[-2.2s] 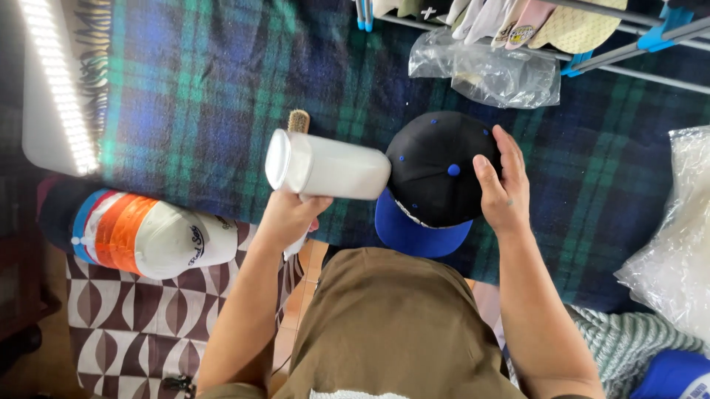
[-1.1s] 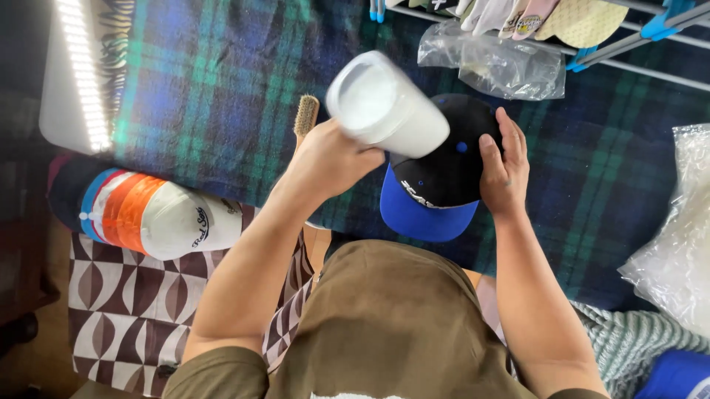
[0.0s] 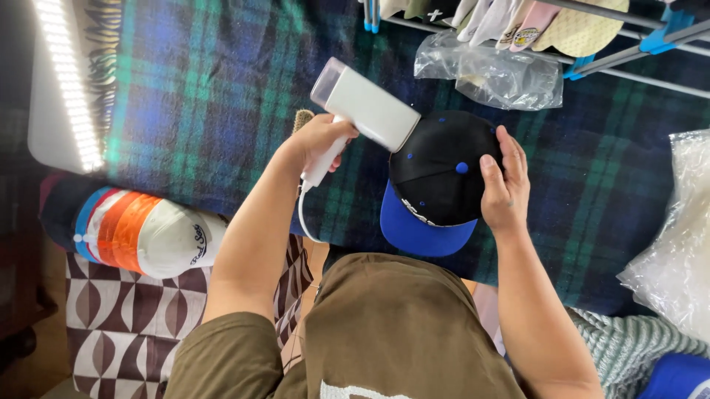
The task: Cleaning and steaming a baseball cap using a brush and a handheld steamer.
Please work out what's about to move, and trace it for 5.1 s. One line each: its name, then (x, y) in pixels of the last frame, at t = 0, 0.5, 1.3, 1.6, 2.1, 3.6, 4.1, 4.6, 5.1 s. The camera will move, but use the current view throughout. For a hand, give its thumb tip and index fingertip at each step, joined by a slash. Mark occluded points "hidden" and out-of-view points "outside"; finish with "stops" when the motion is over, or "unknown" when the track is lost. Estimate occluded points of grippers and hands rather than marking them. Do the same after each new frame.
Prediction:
white handheld steamer: (361, 109) (402, 116) (399, 208) (426, 197) (364, 236) (406, 163) (381, 78) (351, 138) (440, 41)
left hand: (357, 132)/(349, 139) (393, 158)/(377, 136) (371, 240)/(370, 216) (399, 222)/(384, 202) (410, 229)/(392, 209) (405, 204)/(378, 184) (367, 110)/(359, 107) (346, 169)/(349, 153) (416, 70)/(391, 75)
right hand: (486, 157)/(500, 131) (484, 155)/(499, 127) (499, 147)/(495, 124) (503, 145)/(494, 123) (501, 147)/(496, 124) (495, 142)/(495, 123) (490, 128)/(482, 116) (497, 128)/(483, 114) (508, 135)/(491, 124)

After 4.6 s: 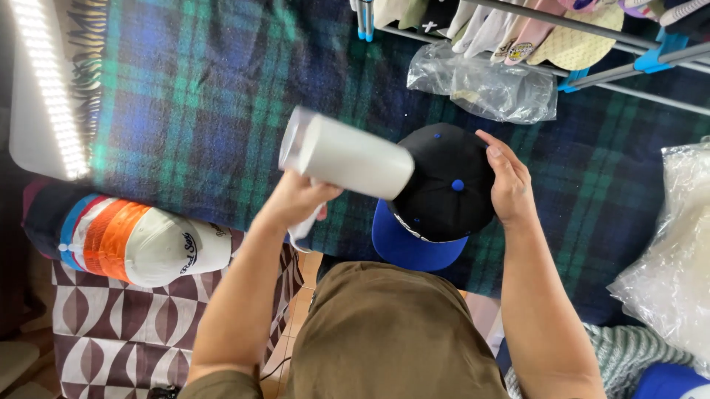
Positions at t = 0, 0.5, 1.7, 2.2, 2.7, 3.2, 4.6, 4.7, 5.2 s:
white handheld steamer: (344, 156) (435, 66) (559, 170) (556, 136) (547, 125) (563, 207) (569, 162) (568, 181) (516, 273)
left hand: (338, 188)/(342, 171) (409, 95)/(384, 98) (412, 198)/(392, 159) (412, 200)/(391, 159) (411, 197)/(392, 159) (409, 198)/(389, 158) (401, 200)/(387, 163) (383, 204)/(376, 174) (382, 213)/(381, 210)
right hand: (491, 149)/(477, 133) (502, 154)/(486, 142) (550, 226)/(583, 233) (556, 188)/(561, 182) (557, 147)/(551, 166) (557, 239)/(544, 240) (553, 206)/(566, 197) (549, 229)/(567, 216) (494, 301)/(514, 299)

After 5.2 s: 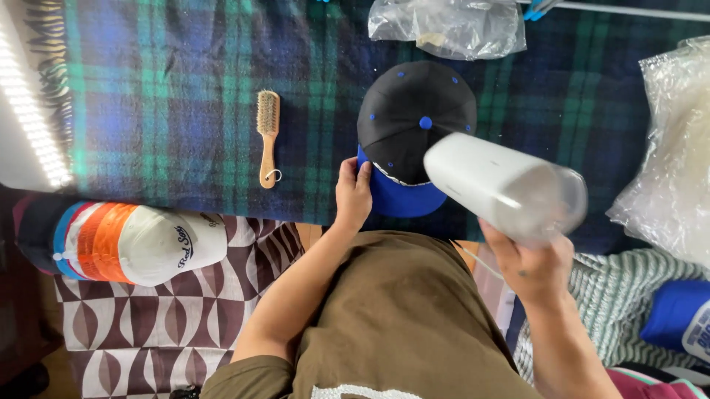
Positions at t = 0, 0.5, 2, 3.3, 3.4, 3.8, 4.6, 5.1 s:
white handheld steamer: (504, 188) (496, 179) (487, 189) (524, 104) (517, 138) (543, 94) (521, 21) (523, 114)
left hand: (365, 164)/(365, 164) (409, 82)/(422, 58) (432, 65)/(434, 56) (387, 73)/(394, 58) stops
right hand: (486, 222)/(506, 215) (490, 223)/(518, 208) (483, 214)/(509, 207) (526, 124)/(520, 133) (518, 158)/(509, 166) (534, 121)/(532, 133) (534, 46)/(537, 64) (531, 132)/(523, 144)

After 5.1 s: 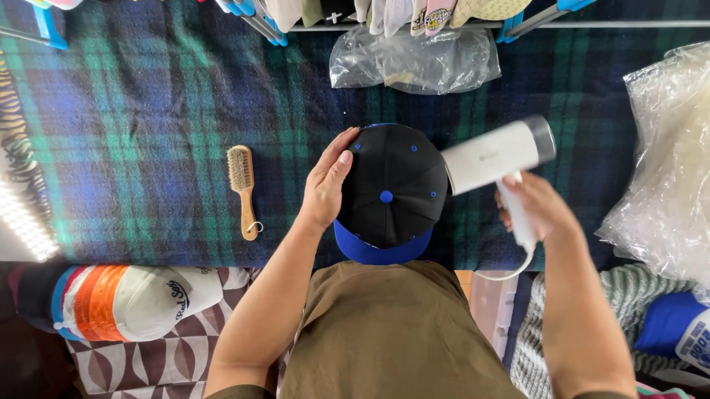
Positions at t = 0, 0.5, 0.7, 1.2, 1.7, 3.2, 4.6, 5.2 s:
white handheld steamer: (499, 156) (508, 120) (492, 133) (512, 211) (479, 83) (338, 183) (331, 84) (319, 81)
left hand: (348, 152)/(357, 130) (347, 153)/(356, 131) (347, 152)/(355, 132) (348, 153)/(355, 132) (348, 155)/(357, 132) (334, 225)/(309, 186) (319, 151)/(296, 121) (306, 127)/(291, 108)
right hand: (508, 178)/(502, 185) (508, 147)/(510, 157) (498, 159)/(494, 164) (496, 239)/(496, 253) (491, 118)/(496, 112) (437, 160)/(420, 133) (450, 147)/(436, 126) (417, 145)/(410, 125)

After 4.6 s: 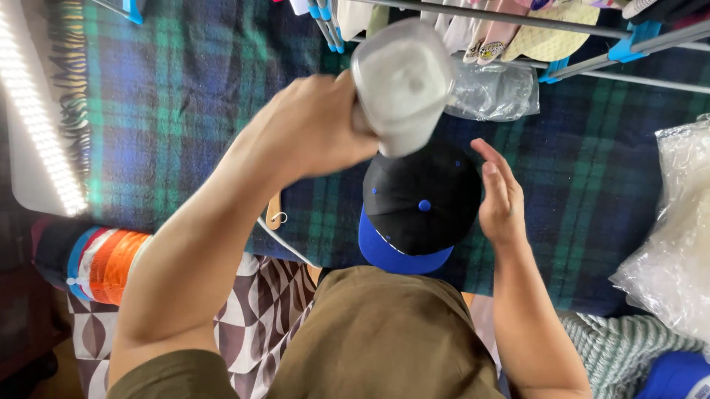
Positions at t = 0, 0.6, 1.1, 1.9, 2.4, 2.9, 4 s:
white handheld steamer: (402, 84) (379, 82) (327, 152) (341, 113) (336, 208) (331, 227) (324, 158)
left hand: (379, 142)/(359, 113) (361, 123)/(345, 104) (333, 182)/(326, 149) (330, 142)/(325, 142) (353, 233)/(341, 223) (347, 257)/(332, 241) (323, 183)/(320, 178)
right hand: (491, 163)/(477, 143) (458, 158)/(452, 138) (463, 157)/(452, 139) (465, 155)/(450, 142) (462, 156)/(458, 136) (443, 158)/(439, 135) (444, 153)/(440, 134)

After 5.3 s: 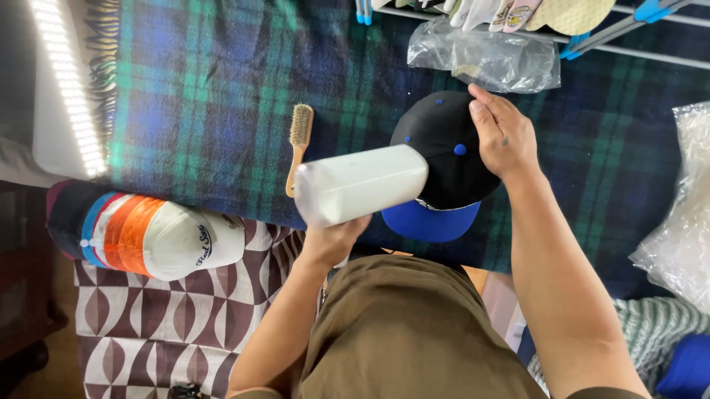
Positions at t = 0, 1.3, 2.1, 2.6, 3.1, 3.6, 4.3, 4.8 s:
white handheld steamer: (359, 185) (388, 229) (368, 227) (503, 238) (537, 260) (513, 219) (519, 211) (519, 260)
left hand: (374, 202)/(361, 190) (403, 247)/(378, 222) (414, 236)/(394, 203) (493, 280)/(484, 252) (458, 114)/(467, 84) (459, 94)/(468, 89) stops
right hand: (478, 104)/(473, 87) (474, 106)/(470, 90) (472, 102)/(465, 88) (442, 304)/(455, 262) (511, 296)/(547, 253) (500, 262)/(492, 257) (496, 245)/(518, 256) (487, 283)/(495, 270)

